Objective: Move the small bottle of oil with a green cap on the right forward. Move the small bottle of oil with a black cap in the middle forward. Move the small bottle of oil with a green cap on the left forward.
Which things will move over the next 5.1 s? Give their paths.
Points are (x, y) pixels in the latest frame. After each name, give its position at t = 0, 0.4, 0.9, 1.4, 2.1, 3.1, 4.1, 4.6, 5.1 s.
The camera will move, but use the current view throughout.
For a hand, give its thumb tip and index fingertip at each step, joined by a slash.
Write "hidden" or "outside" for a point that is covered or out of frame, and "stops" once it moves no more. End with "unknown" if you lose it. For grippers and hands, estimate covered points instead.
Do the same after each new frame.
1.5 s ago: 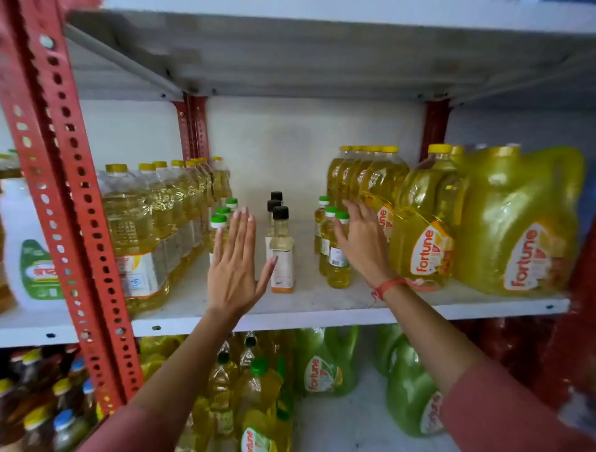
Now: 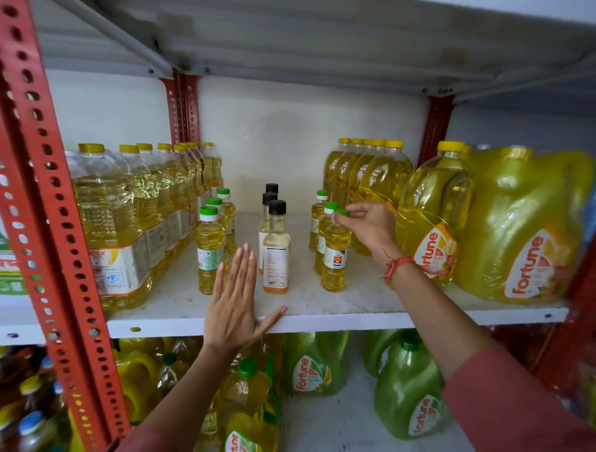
small green-capped oil bottle: (335, 254) (333, 255) (341, 264) (347, 271) (335, 268) stops
small black-capped oil bottle: (276, 253) (276, 253) (276, 253) (276, 253) (276, 253) (267, 250) (276, 266) stops
left hand: (282, 297)/(247, 251) (282, 296)/(247, 251) (282, 297)/(248, 252) (282, 298)/(248, 252) (249, 294)/(219, 249) (249, 295)/(221, 251) (262, 320)/(221, 251) (262, 321)/(223, 253) (213, 301)/(171, 244)
right hand: (333, 215)/(346, 208) (332, 215)/(345, 210) (338, 219)/(354, 215) (345, 226)/(361, 222) (256, 201)/(268, 193) (264, 208)/(267, 198) (263, 213)/(278, 204) (263, 214)/(277, 205) (232, 189)/(250, 185)

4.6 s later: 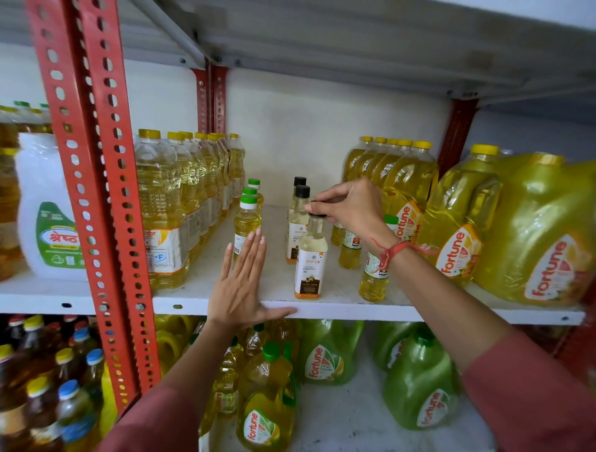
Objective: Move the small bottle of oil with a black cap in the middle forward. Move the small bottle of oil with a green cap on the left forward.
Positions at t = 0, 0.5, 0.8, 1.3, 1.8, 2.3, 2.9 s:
small green-capped oil bottle: (245, 235) (245, 235) (245, 235) (245, 240) (244, 241) (243, 242) (238, 250)
left hand: (296, 306)/(259, 240) (251, 284)/(211, 229) (245, 287)/(206, 229) (245, 288)/(207, 230) (246, 287)/(208, 230) (245, 288)/(209, 232) (248, 304)/(210, 232)
right hand: (305, 205)/(316, 198) (280, 180)/(294, 177) (243, 188)/(257, 187) (230, 197)/(246, 201) (237, 200)/(243, 194) (233, 205)/(238, 196) (225, 213)/(235, 201)

